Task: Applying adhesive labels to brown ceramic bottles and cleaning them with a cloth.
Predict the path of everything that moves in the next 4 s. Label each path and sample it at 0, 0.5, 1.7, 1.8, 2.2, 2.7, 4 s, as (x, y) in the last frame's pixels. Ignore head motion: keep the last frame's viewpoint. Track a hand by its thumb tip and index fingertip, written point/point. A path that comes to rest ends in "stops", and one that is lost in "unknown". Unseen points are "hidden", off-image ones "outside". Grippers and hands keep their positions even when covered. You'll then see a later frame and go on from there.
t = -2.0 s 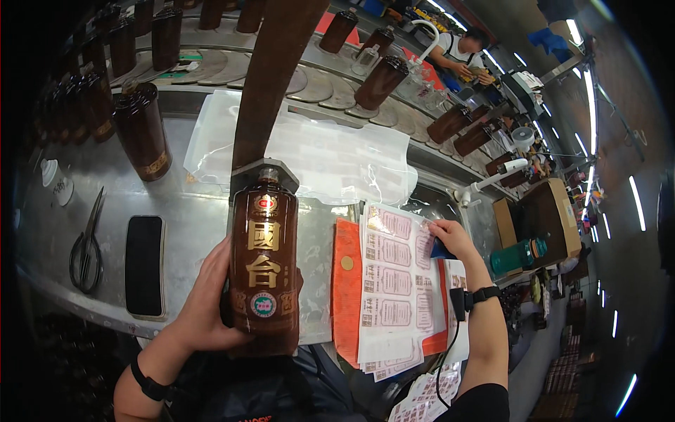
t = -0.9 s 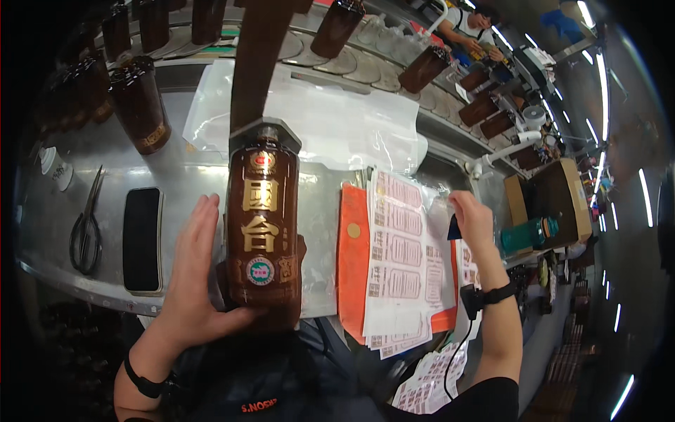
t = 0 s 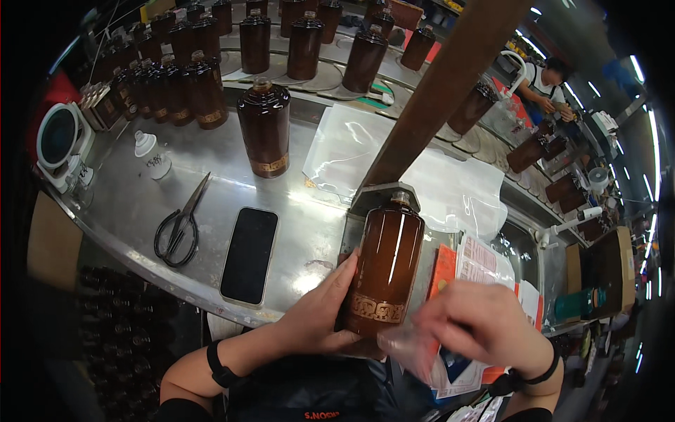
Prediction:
clear label with gold text: (409, 348) (413, 281) (399, 258) (399, 259) (395, 271) (392, 269) (388, 270)
blue squeegee card: (454, 362) (454, 295) (422, 331) (425, 326) (419, 338) (418, 339) (417, 333)
left hand: (365, 333)/(355, 250) (403, 298)/(360, 226) (395, 283)/(370, 227) (397, 277)/(374, 227) (391, 283)/(374, 229) (387, 288)/(375, 234) (392, 237)/(371, 213)
right hand: (431, 333)/(420, 321) (436, 252)/(436, 246) (399, 294)/(412, 239) (400, 293)/(412, 240) (396, 307)/(410, 243) (393, 307)/(407, 243) (389, 298)/(403, 241)

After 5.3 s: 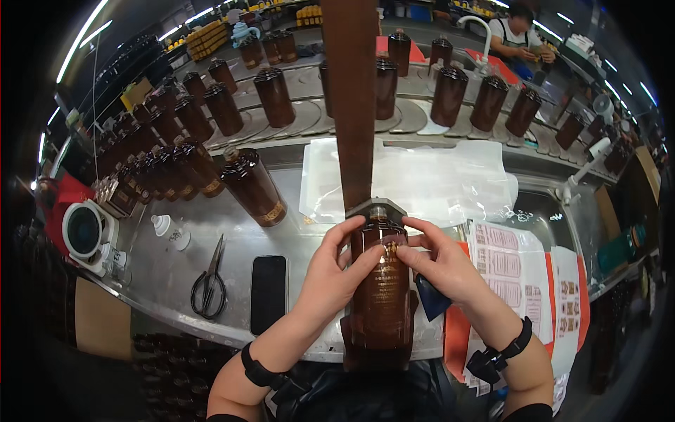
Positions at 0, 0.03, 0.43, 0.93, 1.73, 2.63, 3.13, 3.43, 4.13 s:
clear label with gold text: (388, 276) (387, 275) (387, 276) (391, 278) (393, 279) (393, 272) (400, 265) (398, 272) (390, 277)
blue squeegee card: (430, 298) (430, 296) (432, 286) (431, 291) (387, 215) (396, 293) (394, 371) (384, 254) (391, 249)
left hand: (377, 253)/(355, 218) (377, 247)/(359, 217) (368, 237)/(366, 221) (371, 245)/(366, 227) (386, 318)/(355, 252) (380, 343)/(350, 259) (387, 340)/(358, 263) (382, 340)/(354, 263) (371, 346)/(350, 262)
right hand: (395, 258)/(402, 223) (396, 252)/(401, 221) (400, 240)/(396, 227) (400, 248)/(396, 230) (382, 230)/(379, 211) (415, 309)/(393, 306) (404, 372)/(381, 365) (394, 256)/(380, 246) (409, 249)/(393, 243)

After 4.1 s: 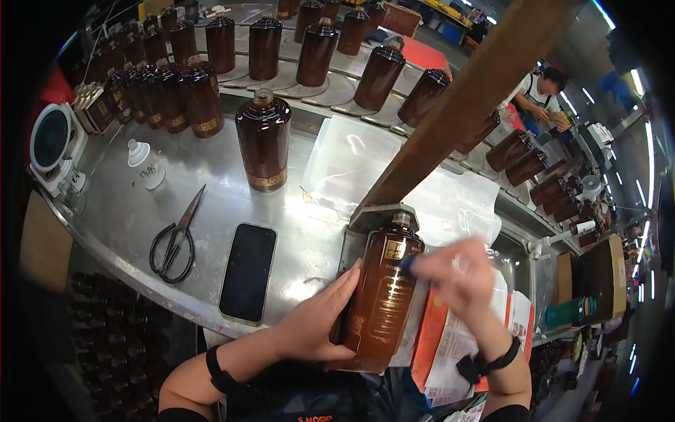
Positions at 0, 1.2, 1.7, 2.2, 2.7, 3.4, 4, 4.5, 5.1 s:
brown ceramic bottle: (384, 295) (393, 282) (292, 372) (168, 417) (170, 355) hidden hidden hidden hidden
brown ceramic bottle: (264, 143) (264, 143) (264, 143) (264, 143) (264, 143) (264, 143) (256, 141) (329, 250) (370, 276)
clear label with gold text: (394, 289) (403, 270) (313, 379) hidden hidden hidden hidden hidden hidden
clear label with gold text: (481, 270) (481, 270) (481, 270) (481, 270) (481, 270) (481, 270) (460, 248) (465, 248) (459, 238)
blue squeegee card: (411, 266) (395, 322) (535, 267) hidden hidden (514, 268) (470, 255) (475, 256) (467, 253)
left hand: (356, 350)/(360, 264) (417, 216)/(417, 227) (272, 312)/(287, 296) (147, 407)/(139, 397) (164, 352)/(153, 352) (127, 225)/(109, 181) (250, 150)/(233, 120) (323, 242)/(335, 217) (379, 261)/(382, 261)
right hand: (427, 271)/(418, 262) (423, 263)/(427, 251) (528, 268)/(527, 247) unknown

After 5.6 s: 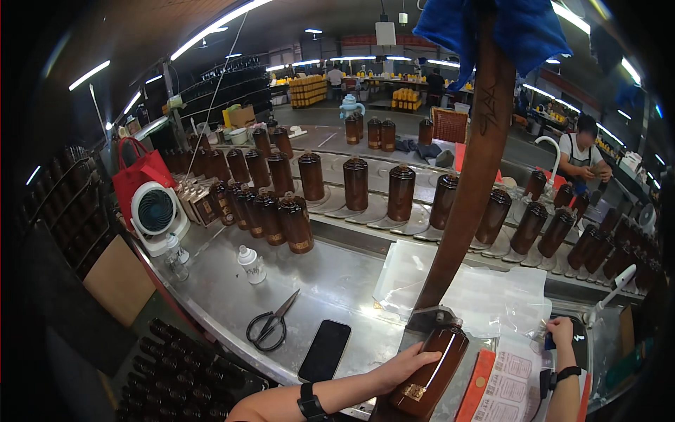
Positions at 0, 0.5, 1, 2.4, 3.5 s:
brown ceramic bottle: (430, 371) (425, 372) (426, 372) (415, 377) (421, 374)
clear label with gold text: (533, 325) (525, 314) (486, 357) outside (438, 367)
blue squeegee card: (550, 341) (545, 340) (501, 386) hidden (460, 374)
left hand: (437, 352)/(441, 351) (425, 353)/(435, 355) (424, 352)/(437, 357) (415, 357)/(432, 356) (434, 387)/(416, 332)
right hand: (544, 326)/(547, 324) (546, 315)/(547, 312) (497, 360)/(494, 352) outside/(448, 414) (449, 340)/(455, 339)

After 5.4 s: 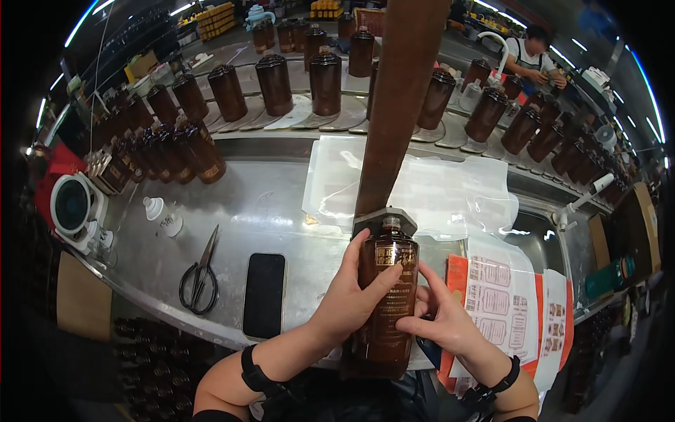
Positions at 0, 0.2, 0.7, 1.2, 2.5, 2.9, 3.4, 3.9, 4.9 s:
brown ceramic bottle: (387, 299) (385, 299) (389, 298) (376, 295) (379, 289) (386, 287) (385, 297) (380, 293) (369, 296)
clear label with gold text: (395, 287) (394, 285) (400, 282) (386, 280) (388, 278) (393, 277) (394, 282) (388, 275) (377, 279)
blue squeegee card: (429, 348) (428, 347) (435, 342) (430, 337) (425, 335) (434, 331) (433, 284) (434, 235) (422, 205)
right hand: (397, 324)/(414, 261) (396, 324)/(413, 259) (403, 311)/(417, 257) (399, 301)/(407, 255) (394, 301)/(406, 256) (405, 295)/(412, 256) (404, 244)/(406, 228) (434, 231)/(427, 212) (409, 232)/(406, 211)

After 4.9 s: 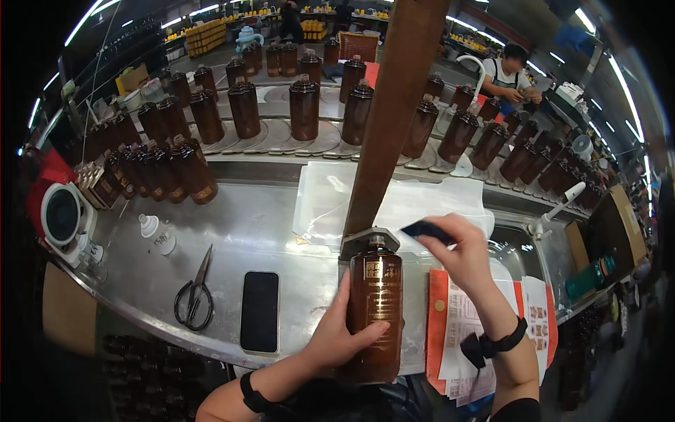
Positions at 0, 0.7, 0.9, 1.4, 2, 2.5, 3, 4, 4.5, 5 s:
brown ceramic bottle: (376, 314) (382, 306) (379, 305) (381, 303) (376, 309) (375, 312) (380, 303) (372, 299) (257, 373) (190, 378)
clear label with gold text: (382, 299) (390, 299) (388, 295) (393, 289) (384, 300) (378, 300) (388, 292) (382, 294) hidden hidden
blue squeegee card: (424, 232) (395, 380) (395, 313) (392, 344) (404, 242) (394, 318) (380, 388) (429, 254) hidden hidden
left hand: (383, 326)/(350, 271) (383, 371)/(354, 284) (375, 362)/(350, 287) (380, 361)/(357, 290) (370, 368)/(345, 290) (367, 362)/(347, 287) (370, 356)/(349, 284) (363, 239)/(383, 251) (289, 414)/(246, 328) (206, 390)/(180, 356)
right hand: (413, 256)/(410, 238) (414, 375)/(397, 372) (419, 325)/(402, 314) (390, 348)/(374, 333) (399, 272)/(390, 261) (416, 293)/(402, 286) (397, 375)/(383, 371) (411, 258)/(407, 245) (482, 364)/(478, 358) unknown

